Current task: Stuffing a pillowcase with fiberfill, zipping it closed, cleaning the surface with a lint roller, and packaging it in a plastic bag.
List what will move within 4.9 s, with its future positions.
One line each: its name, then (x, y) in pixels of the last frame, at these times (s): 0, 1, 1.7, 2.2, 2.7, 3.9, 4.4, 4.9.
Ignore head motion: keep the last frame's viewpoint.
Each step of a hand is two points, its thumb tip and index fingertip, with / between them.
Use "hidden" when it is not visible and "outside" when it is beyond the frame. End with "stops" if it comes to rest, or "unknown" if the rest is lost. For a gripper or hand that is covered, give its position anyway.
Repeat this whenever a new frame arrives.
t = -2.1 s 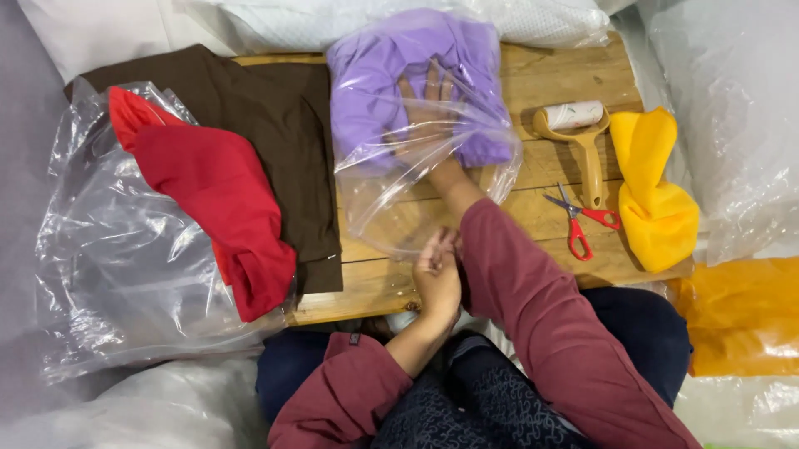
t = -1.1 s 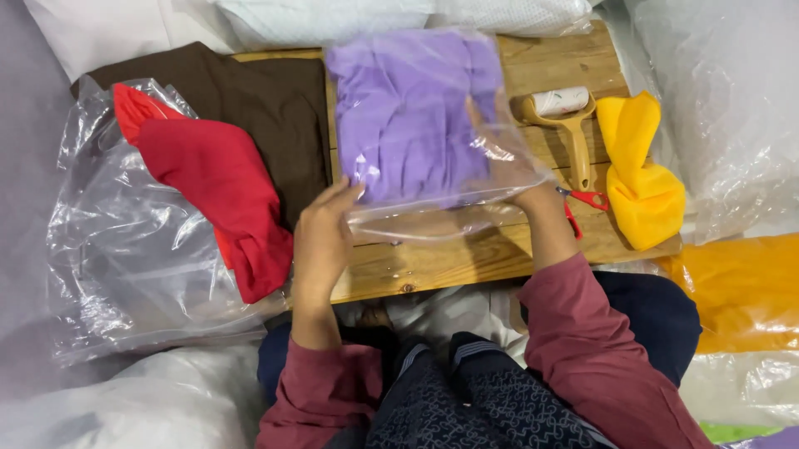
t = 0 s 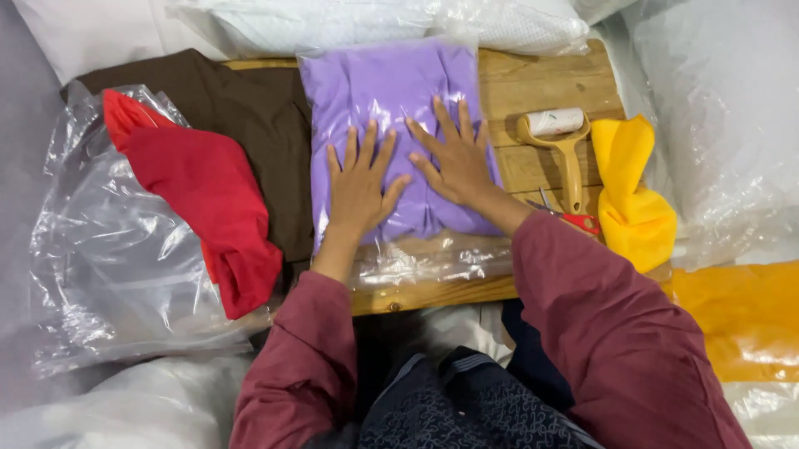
purple fabric pillowcase: (397, 140) (400, 155) (399, 154) (406, 162) (464, 146) (424, 156) (427, 167) (422, 161)
clear plastic zip bag: (402, 160) (404, 170) (403, 170) (409, 177) (473, 165) (428, 168) (429, 182) (424, 174)
left hand: (408, 178)/(393, 133) (431, 212)/(411, 173) (408, 158)/(393, 123) (390, 178)/(383, 149) (427, 197)/(410, 154) (403, 180)/(400, 152) (406, 137)/(392, 110) (408, 111)/(392, 86)
right hand: (412, 156)/(407, 123) (427, 194)/(422, 159) (405, 152)/(399, 119) (465, 150)/(470, 112) (537, 135)/(523, 89) (411, 187)/(410, 141) (421, 151)/(419, 123) (411, 106)/(411, 81)

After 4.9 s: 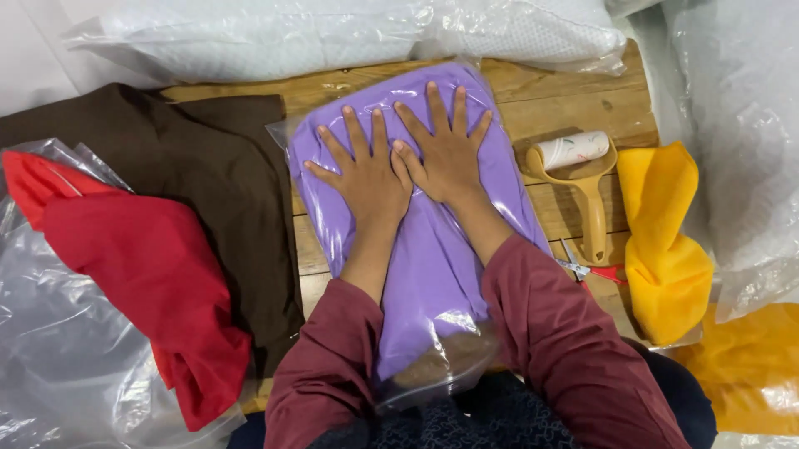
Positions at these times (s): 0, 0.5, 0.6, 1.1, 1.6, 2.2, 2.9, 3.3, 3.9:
purple fabric pillowcase: (415, 206) (412, 212) (416, 207) (414, 250) (427, 222) (437, 211) (453, 241) (456, 226) (466, 228)
clear plastic zip bag: (418, 222) (416, 227) (419, 222) (421, 266) (431, 235) (441, 218) (456, 249) (461, 235) (471, 237)
left hand: (396, 144)/(374, 111) (395, 150)/(377, 119) (398, 147)/(378, 115) (423, 364)/(417, 320) (389, 378)/(409, 360) (405, 328)/(397, 323) (407, 345)/(415, 337) (397, 342)/(411, 337) (446, 373)/(435, 338)
right hand: (399, 142)/(399, 104) (399, 147)/(399, 112) (400, 145)/(401, 109) (507, 317)/(505, 300) (467, 376)/(448, 341) (488, 280)/(474, 276) (489, 329)/(481, 320) (494, 332)/(491, 334) (470, 359)/(462, 359)

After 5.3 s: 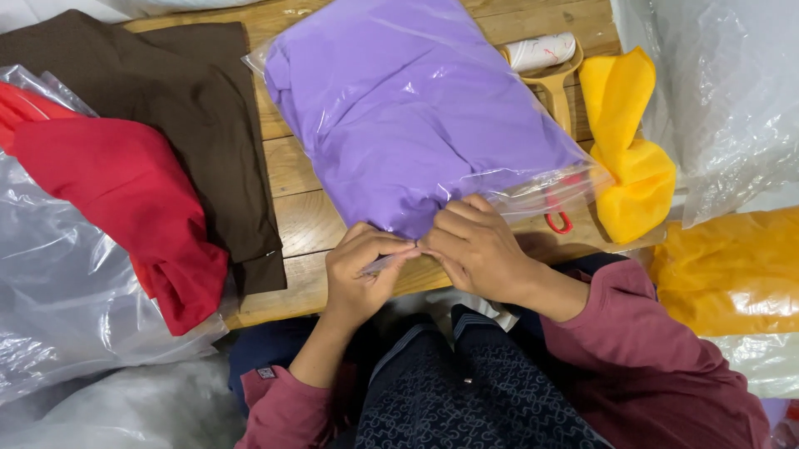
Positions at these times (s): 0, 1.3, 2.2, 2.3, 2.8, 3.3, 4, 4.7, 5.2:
purple fabric pillowcase: (409, 112) (396, 108) (398, 120) (401, 120) (395, 123) (376, 124) (369, 131) (373, 121) (380, 112)
clear plastic zip bag: (416, 122) (402, 119) (404, 132) (405, 131) (398, 132) (377, 133) (370, 142) (374, 131) (381, 121)
left hand: (416, 248)/(415, 249) (376, 231)/(367, 222) (411, 239)/(426, 220) (409, 241)/(419, 237) (405, 242)/(415, 236) (372, 231)/(378, 228) (404, 240)/(411, 241) (371, 228)/(382, 224) (363, 228)/(356, 229)
right hand: (419, 248)/(433, 252) (438, 215)/(434, 220) (432, 237)/(427, 243) (431, 230)/(424, 239) (442, 223)/(432, 232) (441, 225)/(439, 227) (440, 232)/(447, 241) (461, 219)/(465, 222) (489, 206)/(489, 209)

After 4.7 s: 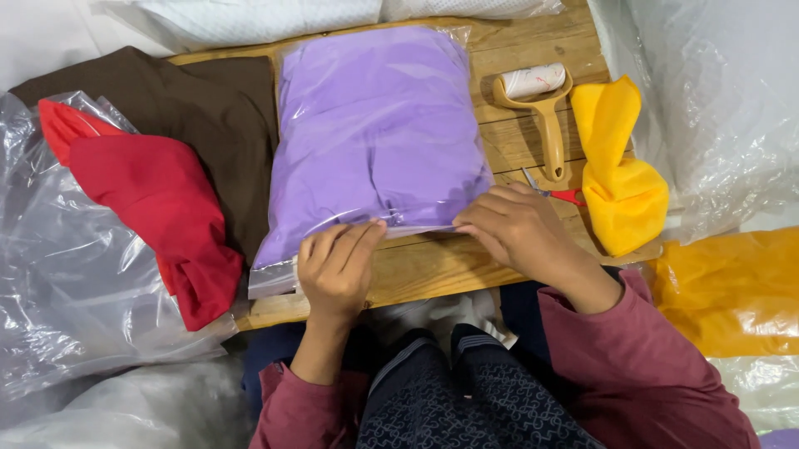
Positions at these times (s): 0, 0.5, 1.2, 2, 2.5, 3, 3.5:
purple fabric pillowcase: (377, 135) (384, 129) (381, 130) (371, 126) (451, 128) (743, 204) (767, 293)
clear plastic zip bag: (377, 143) (385, 136) (383, 138) (372, 133) (450, 132) (719, 217) (764, 294)
left hand: (372, 229)/(383, 227) (366, 231)/(360, 232) (382, 236)/(362, 236) (379, 219)/(354, 217) (388, 219)/(367, 218) (443, 213)/(429, 209) (424, 206)/(416, 205)
right hand: (456, 223)/(460, 227) (481, 212)/(482, 216) (472, 202)/(477, 210) (451, 195)/(473, 164) (456, 198)/(458, 193) (770, 341)/outside (731, 319)/(730, 323)

